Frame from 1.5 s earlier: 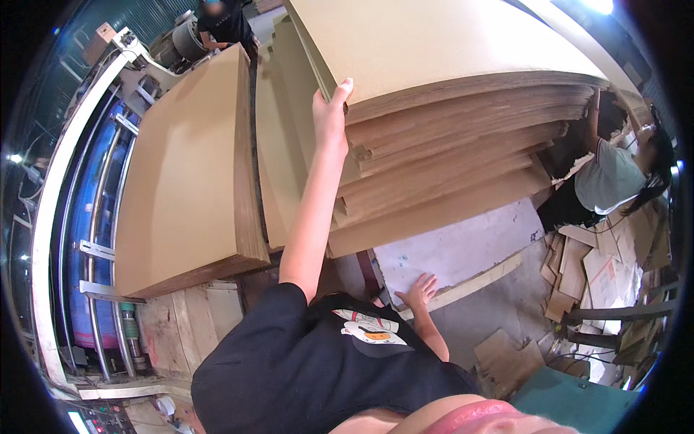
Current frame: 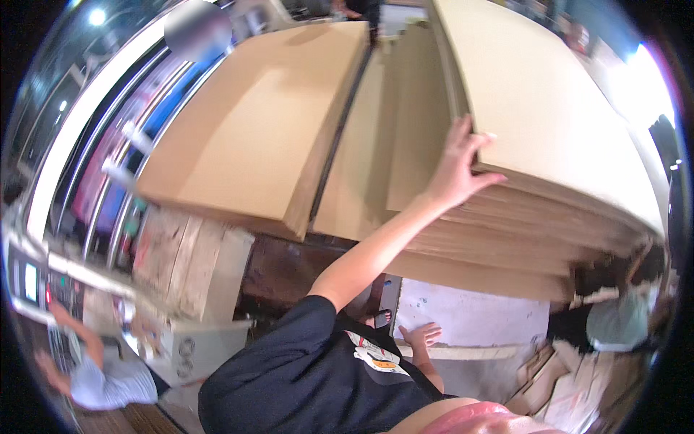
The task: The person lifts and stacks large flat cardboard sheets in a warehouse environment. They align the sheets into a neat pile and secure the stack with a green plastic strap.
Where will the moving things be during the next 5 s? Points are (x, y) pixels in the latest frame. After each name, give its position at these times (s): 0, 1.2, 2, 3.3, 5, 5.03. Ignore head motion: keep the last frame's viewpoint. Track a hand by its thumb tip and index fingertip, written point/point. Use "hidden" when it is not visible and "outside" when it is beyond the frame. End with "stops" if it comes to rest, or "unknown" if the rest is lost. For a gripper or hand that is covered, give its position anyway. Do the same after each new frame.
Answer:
bundle of large brown cardboard sheets: (548, 103) (561, 110) (543, 108) (512, 103) (245, 145) (242, 149)
left hand: (503, 183)/(491, 140) (494, 172)/(482, 135) (434, 155)/(425, 119) (441, 199)/(457, 179) (178, 197)/(189, 190) (179, 196)/(190, 190)
right hand: (398, 329)/(437, 325) (586, 203)/(554, 197) (544, 169)/(521, 170) (556, 196)/(532, 197) (241, 248)/(253, 234) (239, 247)/(251, 234)

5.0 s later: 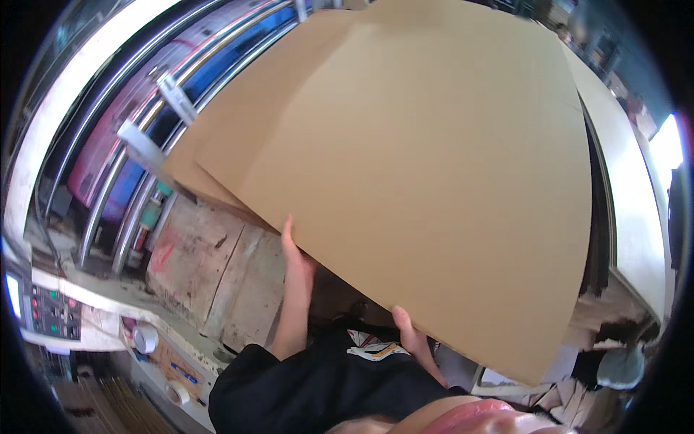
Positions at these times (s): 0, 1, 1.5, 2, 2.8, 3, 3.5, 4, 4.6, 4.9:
bundle of large brown cardboard sheets: (418, 168) (337, 129) (383, 113) (388, 111) (536, 166) stops
left hand: (274, 206)/(289, 196) (255, 203)/(240, 203) (281, 206)/(279, 208) (277, 207)/(276, 210) (308, 211)/(282, 210) (417, 216)/(377, 183) (618, 259)/(616, 251) (609, 265)/(612, 259) (608, 249)/(607, 247) (610, 253)/(609, 250)
right hand: (400, 309)/(412, 290) (450, 250)/(454, 246) (473, 246)/(462, 239) (459, 237)/(445, 229) (480, 355)/(491, 366) (461, 353)/(482, 367) (458, 350)/(482, 363) (457, 352)/(482, 365) stops

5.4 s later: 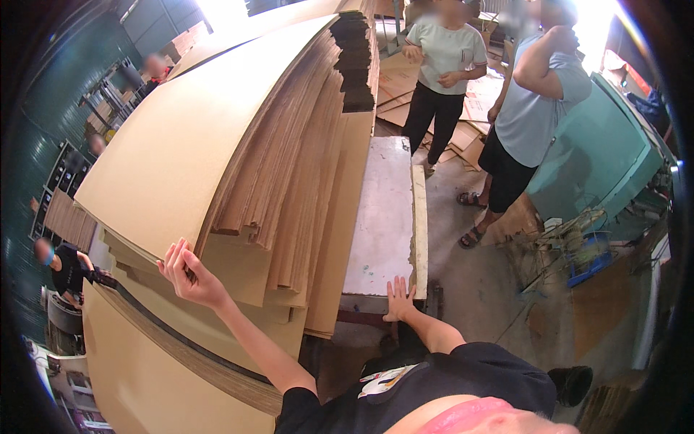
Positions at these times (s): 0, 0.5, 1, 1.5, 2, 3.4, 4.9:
left hand: (183, 252)/(187, 243) (183, 248)/(189, 241) (183, 250)/(188, 242) (185, 250)/(189, 244) (191, 245)/(196, 246) (240, 177)/(231, 174) (377, 256)/(356, 237)

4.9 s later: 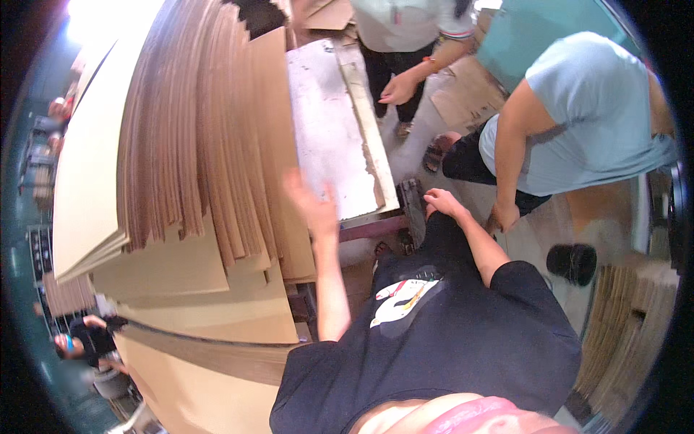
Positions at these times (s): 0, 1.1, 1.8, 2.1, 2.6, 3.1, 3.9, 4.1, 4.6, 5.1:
left hand: (322, 188)/(290, 176) (393, 209)/(365, 185) (390, 215)/(362, 194) (383, 217)/(357, 200) (380, 76)/(379, 90) outside outside outside outside outside
right hand: (423, 198)/(426, 195) (452, 174)/(451, 179) (460, 142)/(460, 149) (444, 112)/(447, 119) (430, 55)/(431, 60) outside/(407, 4) outside outside outside outside

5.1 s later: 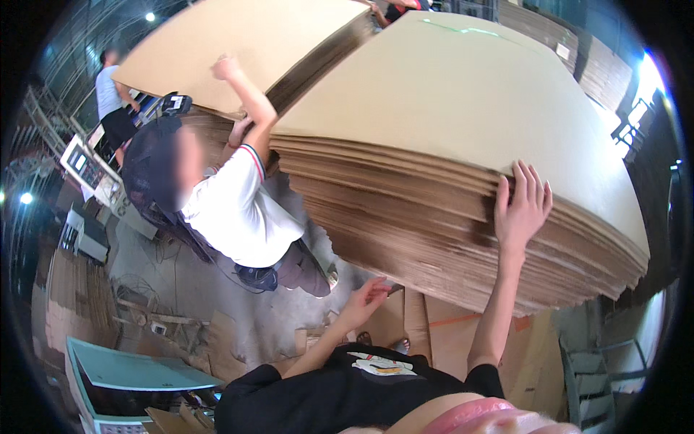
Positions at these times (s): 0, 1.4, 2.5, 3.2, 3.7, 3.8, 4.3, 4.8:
bundle of large brown cardboard sheets: (466, 98) (466, 98) (466, 98) (466, 98) (466, 98) (466, 98) (406, 132) (421, 87)
left hand: (384, 297)/(384, 280) (305, 191)/(304, 180) (318, 168)/(301, 131) (310, 222)/(332, 207) (281, 182)/(296, 175) (286, 167)/(305, 159) (312, 168)/(326, 156) (313, 145)/(291, 104)
right hand: (510, 176)/(520, 163) (516, 180)/(518, 167) (559, 230)/(576, 218) (414, 206)/(440, 209) (350, 190)/(382, 203) (327, 179)/(355, 186) (270, 147)/(309, 125) (264, 116)/(309, 94)

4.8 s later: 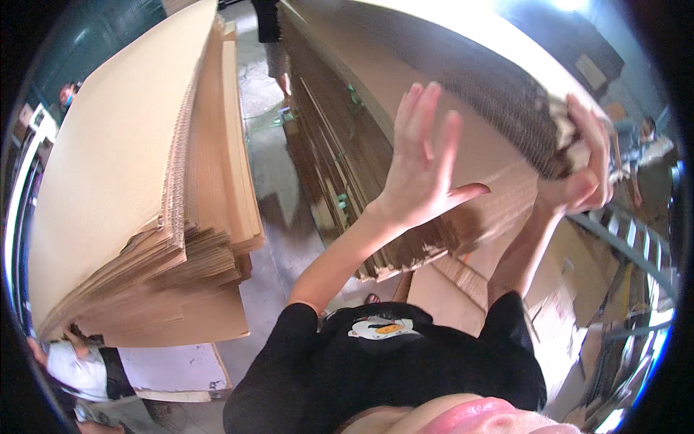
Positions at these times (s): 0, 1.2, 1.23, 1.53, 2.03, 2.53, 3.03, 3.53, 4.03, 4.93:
bundle of large brown cardboard sheets: (488, 49) (494, 61) (500, 67) (480, 58) (383, 18) outside (111, 16) (104, 117) (76, 147) (99, 178)
left hand: (478, 182)/(458, 111) (464, 195)/(473, 144) (464, 180)/(468, 137) (472, 125)/(489, 124) (504, 237)/(406, 105) (143, 107)/(93, 101) (189, 283)/(160, 265) (178, 295)/(158, 271) (149, 266)/(140, 268) (435, 251)/(434, 200)
right hand: (588, 176)/(566, 98) (467, 225)/(486, 174) (470, 221)/(488, 174) (546, 162)/(564, 128) (456, 106)/(441, 62) (501, 46)/(510, 15) (91, 72)/(88, 48) (308, 74)/(272, 28) (166, 122)/(127, 101) (467, 246)/(499, 197)

